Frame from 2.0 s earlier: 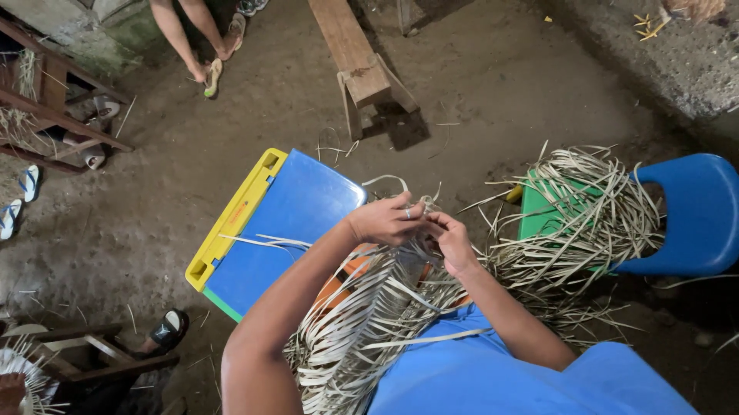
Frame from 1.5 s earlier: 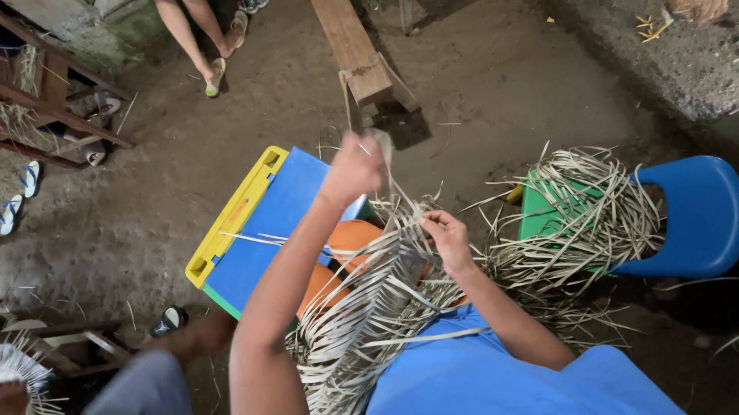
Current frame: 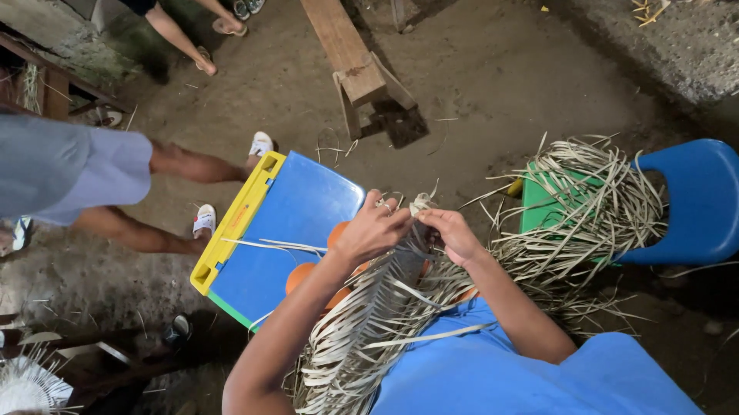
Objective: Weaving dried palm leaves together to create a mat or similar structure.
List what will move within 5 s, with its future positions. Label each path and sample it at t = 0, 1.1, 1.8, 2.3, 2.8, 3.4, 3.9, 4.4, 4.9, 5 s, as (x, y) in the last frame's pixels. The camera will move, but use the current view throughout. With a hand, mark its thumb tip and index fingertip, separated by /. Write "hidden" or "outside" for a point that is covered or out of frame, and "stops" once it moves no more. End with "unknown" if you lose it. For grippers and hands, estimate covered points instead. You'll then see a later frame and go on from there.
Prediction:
left hand: (409, 216)/(402, 224) (255, 237)/(252, 222) (414, 199)/(406, 203) (401, 218)/(385, 235) (410, 220)/(399, 230) (408, 220)/(403, 224) (404, 224)/(400, 223) (403, 220)/(396, 226) stops
right hand: (423, 218)/(419, 215) (416, 217)/(413, 215) (417, 216)/(418, 216) (415, 215)/(415, 212) (413, 217)/(413, 212) (414, 233)/(414, 232) (433, 63)/(438, 85) (413, 213)/(411, 215) (407, 213)/(406, 210) (406, 212)/(408, 211)

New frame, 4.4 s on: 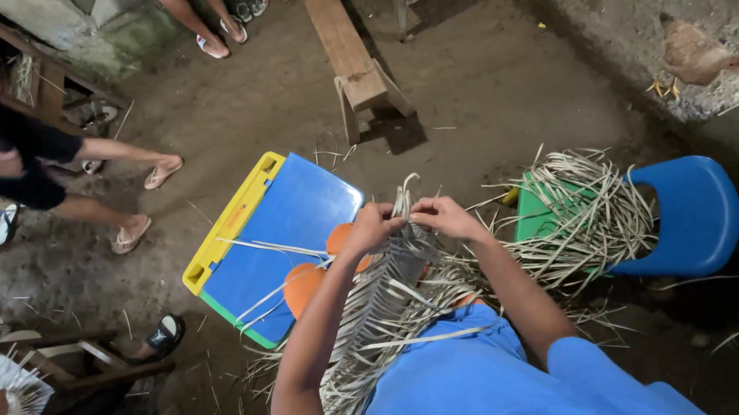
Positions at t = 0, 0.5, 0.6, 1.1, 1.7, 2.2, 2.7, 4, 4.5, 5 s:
left hand: (403, 224)/(395, 229) (403, 226)/(393, 230) (402, 226)/(393, 230) (385, 229)/(384, 230) (381, 231)/(383, 230) (381, 231)/(383, 229) (386, 228)/(385, 232) (395, 232)/(397, 230) stops
right hand: (414, 218)/(411, 219) (407, 217)/(406, 214) (407, 216)/(409, 214) (399, 223)/(404, 217) (399, 220)/(409, 215) (390, 225)/(392, 223) (398, 241)/(398, 239) (404, 231)/(402, 237) (401, 216)/(402, 221) (401, 215)/(398, 216)

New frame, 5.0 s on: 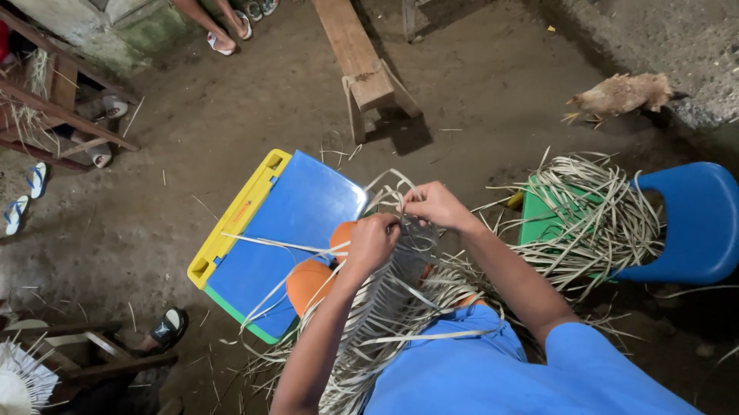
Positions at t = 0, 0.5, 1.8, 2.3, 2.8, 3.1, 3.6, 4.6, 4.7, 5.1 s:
left hand: (397, 227)/(400, 226) (399, 225)/(400, 226) (405, 227)/(407, 223) (405, 231)/(408, 228) (408, 231)/(407, 226) (406, 228)/(405, 228) (403, 223)/(405, 225) (407, 214)/(408, 217) (406, 210)/(408, 210) (411, 208)/(412, 202)
right hand: (406, 212)/(403, 213) (408, 237)/(411, 233) (412, 235)/(413, 232) (420, 228)/(418, 229) (415, 216)/(418, 214) (415, 218)/(418, 218) (421, 225)/(427, 230) (414, 225)/(415, 223) (415, 224)/(415, 223) (439, 210)/(440, 211)

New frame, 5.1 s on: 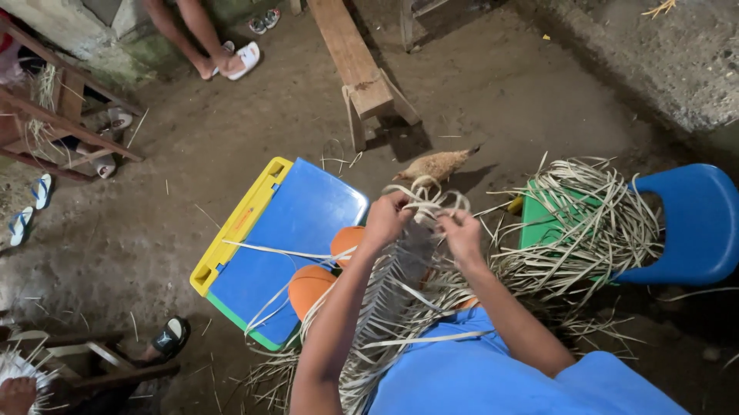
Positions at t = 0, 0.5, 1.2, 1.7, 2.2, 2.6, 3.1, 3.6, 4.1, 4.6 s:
left hand: (410, 213)/(412, 207) (405, 210)/(406, 208) (413, 182)/(413, 167) (426, 195)/(433, 187) (393, 186)/(395, 185) (368, 190)/(358, 184) (368, 228)/(365, 225) (368, 256)/(365, 256) (409, 272)/(408, 258) (426, 272)/(413, 250)
right hand: (439, 215)/(440, 215) (508, 250)/(553, 234) (446, 206)/(452, 187) (605, 139)/(561, 131) outside (422, 160)/(422, 175) (421, 222)/(414, 223) (428, 234)/(425, 227) (429, 243)/(423, 240) (423, 247)/(416, 240)

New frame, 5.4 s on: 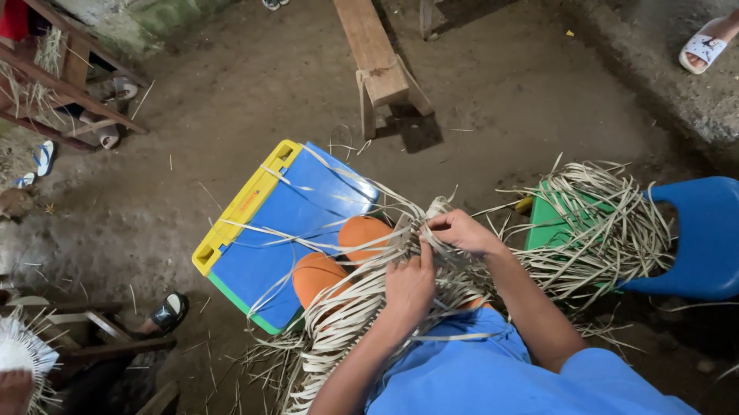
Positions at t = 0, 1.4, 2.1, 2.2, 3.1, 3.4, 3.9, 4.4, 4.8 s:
left hand: (432, 266)/(425, 244) (404, 225)/(402, 225) (403, 224)/(405, 224) (404, 225)/(404, 224) (433, 233)/(434, 224) (430, 239)/(429, 235) (432, 238)/(429, 239) (442, 248)/(444, 240) (387, 228)/(388, 233)
right hand: (425, 237)/(420, 234) (424, 230)/(425, 227) (428, 257)/(433, 240) (430, 253)/(433, 243) (441, 238)/(442, 231) (492, 218)/(486, 205) (693, 213)/(699, 203) (466, 305)/(460, 288) (477, 214)/(472, 204)

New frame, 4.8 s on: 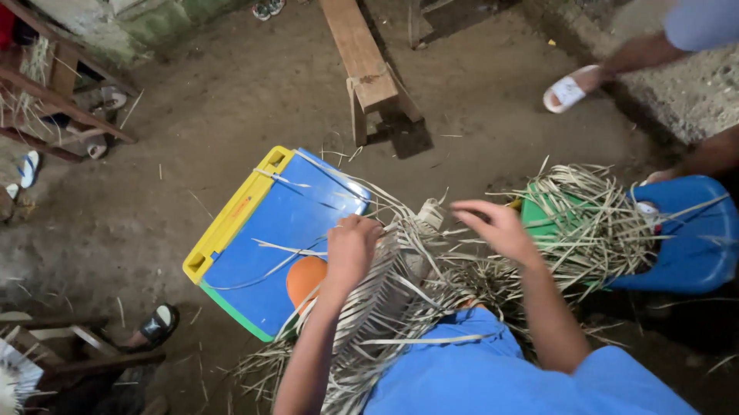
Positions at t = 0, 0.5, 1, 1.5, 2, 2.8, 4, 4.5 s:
left hand: (375, 232)/(376, 238) (388, 231)/(392, 229) (387, 229)/(389, 232) (384, 229)/(384, 234) (316, 251)/(319, 245) (419, 217)/(420, 220) (416, 213)/(415, 217) (421, 203)/(414, 207)
right hand: (463, 219)/(458, 210) (418, 230)/(412, 228) (426, 218)/(421, 223) (419, 231)/(417, 222) (419, 226)/(418, 223) (424, 234)/(418, 225) (418, 236)/(417, 227) (418, 230)/(417, 224)

